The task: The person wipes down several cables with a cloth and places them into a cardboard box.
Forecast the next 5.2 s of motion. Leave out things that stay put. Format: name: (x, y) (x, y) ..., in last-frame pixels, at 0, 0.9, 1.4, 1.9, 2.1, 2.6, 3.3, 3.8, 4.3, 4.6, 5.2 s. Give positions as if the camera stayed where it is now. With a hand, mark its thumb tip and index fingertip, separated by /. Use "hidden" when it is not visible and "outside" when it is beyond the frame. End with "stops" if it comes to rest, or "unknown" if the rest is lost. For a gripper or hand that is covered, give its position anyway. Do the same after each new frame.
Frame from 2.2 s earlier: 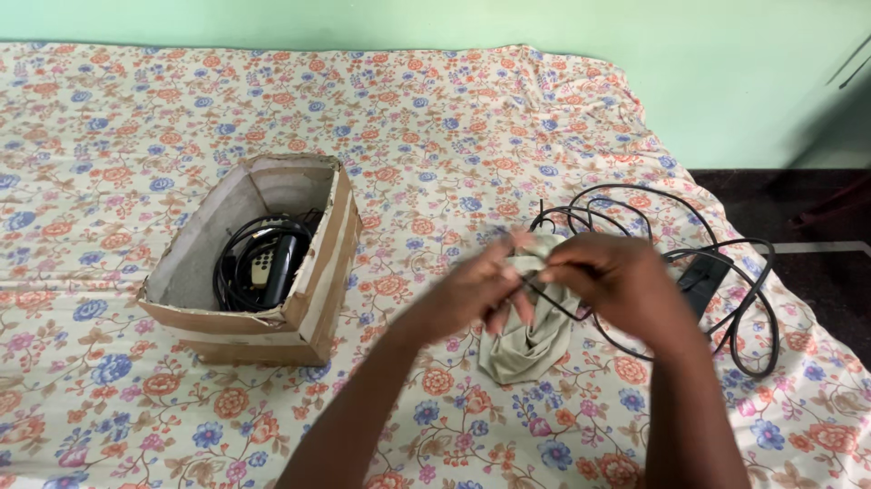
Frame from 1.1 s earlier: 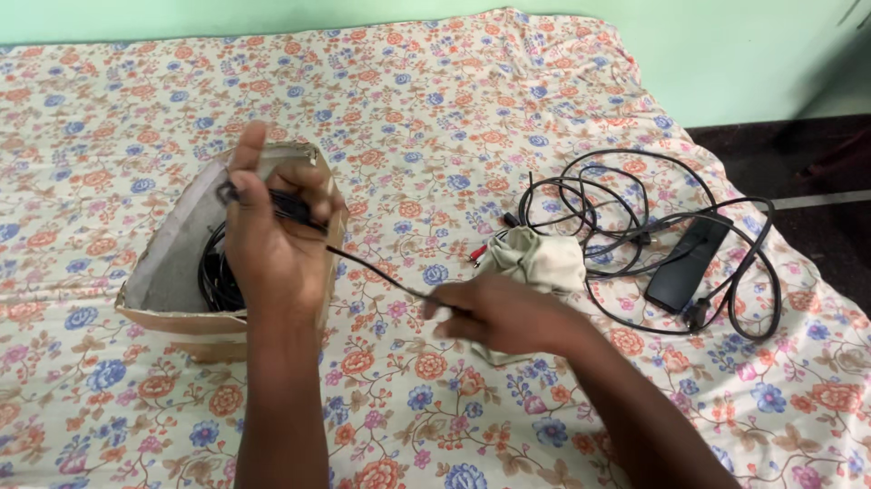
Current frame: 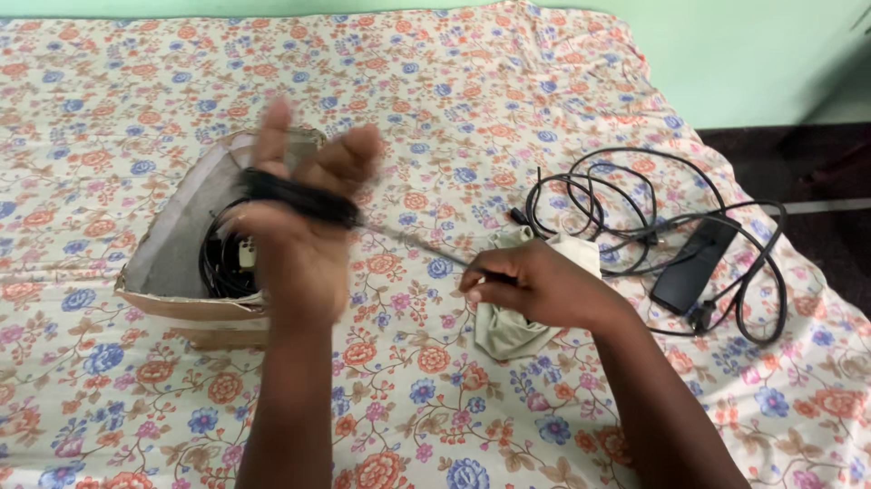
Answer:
pale green-beige cloth: (517, 321) (517, 321) (517, 321) (519, 305) (561, 225) (548, 241) (475, 237) (477, 297) (524, 186) (446, 225) (509, 240)
black cable with red and white plugs: (305, 201) (525, 304) (474, 236) (437, 235) (448, 244) (463, 247) (439, 225) (422, 210) (445, 217) (441, 228) (435, 248)
left hand: (319, 211)/(374, 146) (545, 350)/(556, 345) (468, 211)/(473, 219) (441, 212)/(432, 217) (452, 224)/(444, 224) (466, 233)/(460, 230) (466, 235)/(460, 214) (400, 180)/(409, 163) (400, 181)/(422, 181) (406, 186)/(425, 184) (451, 239)/(434, 218)
right hand: (488, 288)/(479, 282) (531, 259)/(522, 254) (524, 252)/(514, 181) (520, 293)/(510, 255) (566, 230)/(573, 186) (541, 265)/(539, 190) (510, 256)/(493, 204) (508, 308)/(470, 274) (529, 210)/(539, 171) (493, 246)/(488, 210) (525, 254)/(510, 214)

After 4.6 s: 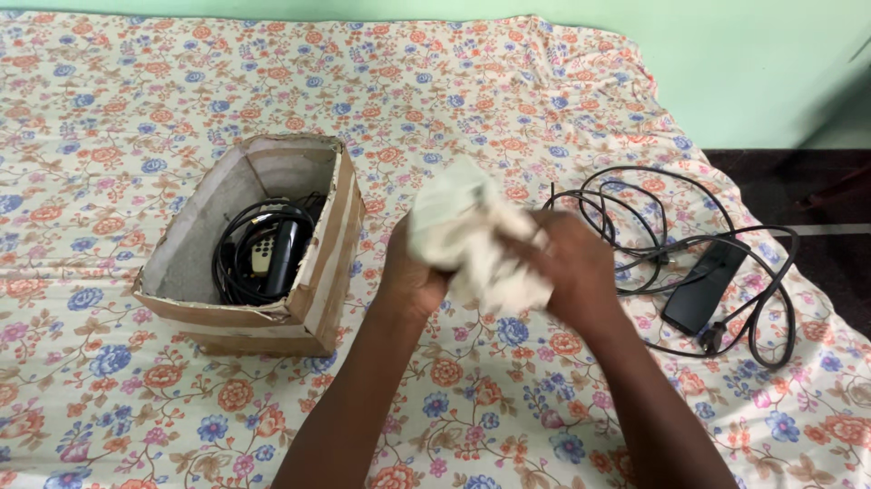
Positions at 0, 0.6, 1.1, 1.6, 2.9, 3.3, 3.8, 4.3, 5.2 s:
pale green-beige cloth: (474, 238) (535, 257) (506, 265) (498, 278) (526, 232) (523, 232) (496, 258) (536, 219) (470, 293)
black cable with red and white plugs: (470, 240) (462, 261) (456, 248) (452, 266) (452, 215) (437, 207) (453, 205) (497, 249) (421, 223)
left hand: (437, 196)/(456, 195) (480, 252)/(462, 229) (479, 248)/(467, 230) (484, 252)/(479, 230) (441, 198)/(439, 182) (454, 202)/(434, 167) (493, 220)/(484, 168) (507, 264)/(508, 223) (426, 209)/(424, 175)
right hand: (519, 261)/(519, 225) (552, 271)/(540, 230) (520, 285)/(511, 231) (496, 307)/(485, 247) (527, 236)/(540, 207) (525, 253)/(531, 212) (529, 273)/(521, 230) (557, 243)/(550, 199) (510, 299)/(484, 269)

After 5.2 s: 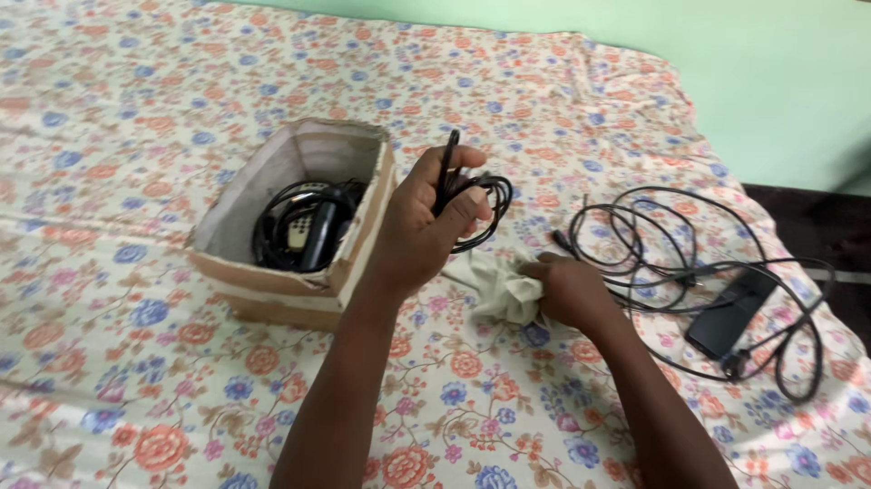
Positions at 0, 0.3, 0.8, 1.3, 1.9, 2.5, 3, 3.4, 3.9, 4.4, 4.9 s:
pale green-beige cloth: (504, 285) (495, 291) (495, 291) (497, 293) (485, 286) (476, 276) (491, 305) (500, 291) outside outside (854, 160)
black cable with red and white plugs: (476, 206) (319, 153) (312, 196) (306, 214) (300, 236) stops
thin black power cord with two-pin plug: (674, 273) (674, 273) (674, 273) (674, 273) (674, 273) (660, 269) (671, 186) (601, 137) (546, 235) (561, 291) (499, 241)
left hand: (479, 195)/(479, 163) (327, 142)/(317, 117) (318, 205)/(301, 201) (323, 183)/(321, 188) (424, 168)/(429, 146) (614, 252)/(614, 250) (574, 167)/(574, 166) (384, 93)/(400, 99) (612, 266)/(591, 250) (644, 353)/(636, 354) (439, 189)/(435, 177)
right hand: (541, 297)/(517, 265) (542, 305)/(511, 282) (540, 310)/(511, 288) (540, 312)/(511, 289) (518, 313)/(495, 283) (505, 312)/(501, 286) (507, 307)/(499, 285) (529, 309)/(507, 281) outside outside outside

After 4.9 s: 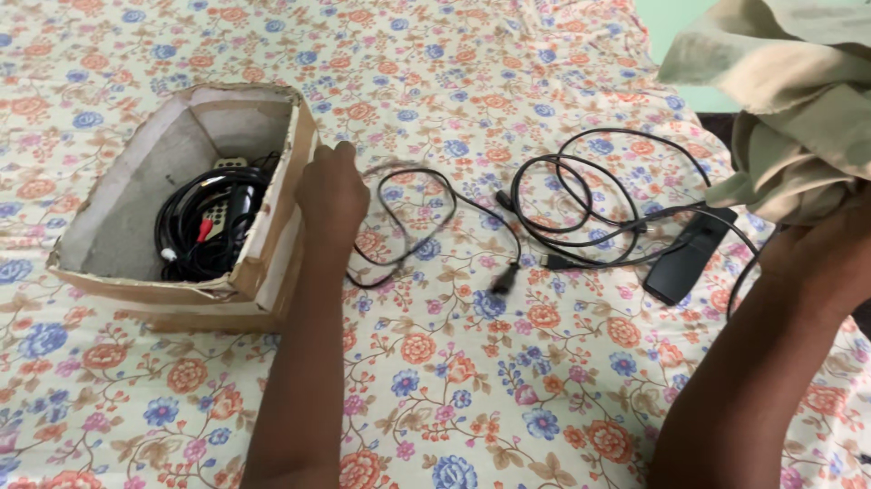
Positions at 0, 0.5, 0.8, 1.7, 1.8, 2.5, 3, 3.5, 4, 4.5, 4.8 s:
pale green-beige cloth: (787, 109) (750, 118) (745, 132) (592, 191) (569, 209) (674, 166) (695, 163) (666, 205) (626, 198) (533, 238) (748, 175)
thin black power cord with two-pin plug: (429, 224) (430, 245) (499, 178) (442, 243) (437, 252) (524, 224) (554, 245) (541, 153) (510, 194) (546, 314) (501, 192)
left hand: (361, 169)/(355, 156) (492, 271)/(487, 267) (469, 195)/(471, 192) (429, 161)/(433, 172) (472, 187)/(481, 185) (518, 243)/(513, 233) (540, 263)/(537, 248) (487, 199)/(514, 213) (493, 181)/(498, 174) (517, 212)/(515, 209) (469, 205)/(459, 214)
right hand: outside/(851, 121) (824, 148)/(801, 136) (804, 150)/(826, 127) (606, 211)/(618, 139) (580, 219)/(588, 153) (667, 159)/(697, 143) (695, 143)/(725, 124) (667, 168)/(701, 141) (630, 211)/(647, 187) (539, 245)/(538, 183) (761, 158)/(768, 143)

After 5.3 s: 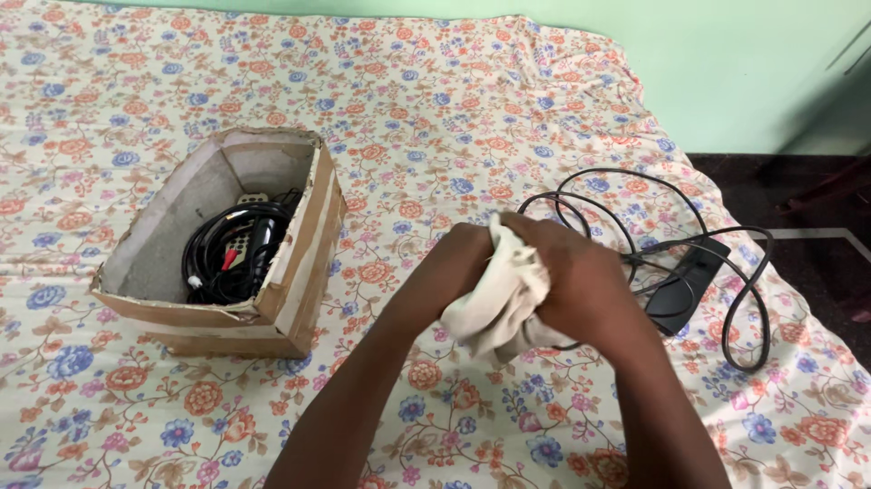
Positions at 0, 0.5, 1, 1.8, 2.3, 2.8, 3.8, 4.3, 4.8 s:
pale green-beige cloth: (501, 296) (652, 210) (508, 232) (513, 265) (528, 267) (560, 248) (693, 195) (690, 193) (581, 232)
thin black power cord with two-pin plug: (565, 345) (566, 244) (579, 233) (474, 157) (492, 195) (487, 209) (545, 202) (549, 173) (526, 240)
left hand: (523, 262)/(527, 246) (545, 276)/(567, 258) (485, 199)/(512, 187) (481, 192)/(498, 162) (511, 274)/(511, 257) (533, 257)/(525, 248) (495, 221)/(514, 216) (474, 207)/(507, 223) (542, 242)/(540, 198)
right hand: (521, 284)/(515, 219) (653, 187)/(670, 173) (504, 259)/(527, 186) (497, 272)/(510, 239) (533, 299)/(519, 225) (563, 268)/(573, 198) (697, 169)/(725, 150) (693, 175)/(719, 158) (565, 221)/(588, 191)

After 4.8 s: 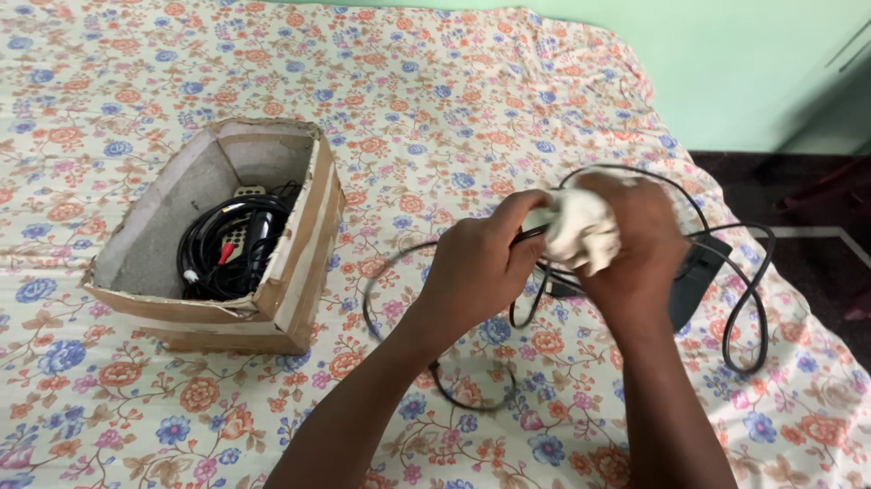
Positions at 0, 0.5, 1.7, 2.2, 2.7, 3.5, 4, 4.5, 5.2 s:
pale green-beige cloth: (580, 228) (576, 213) (608, 199) (587, 197) (546, 253) (547, 252) (578, 257) (504, 302) (665, 173)
thin black power cord with two-pin plug: (524, 236) (473, 241) (492, 300) (495, 325) (492, 327) (481, 316) (460, 278) (435, 347) (548, 176)
left hand: (541, 239)/(539, 193) (485, 207)/(482, 172) (513, 347)/(524, 208) (524, 226)/(529, 191) (522, 231)/(527, 219) (524, 226)/(528, 208) (480, 211)/(467, 201) (489, 230)/(476, 228) (501, 203)/(510, 216)
right hand: (563, 217)/(588, 186) (566, 211)/(586, 177) (596, 190)/(622, 165) (600, 189)/(613, 168) (548, 252)/(558, 196) (540, 252)/(548, 202) (597, 282)/(581, 224) (500, 261)/(495, 247) (657, 162)/(691, 135)

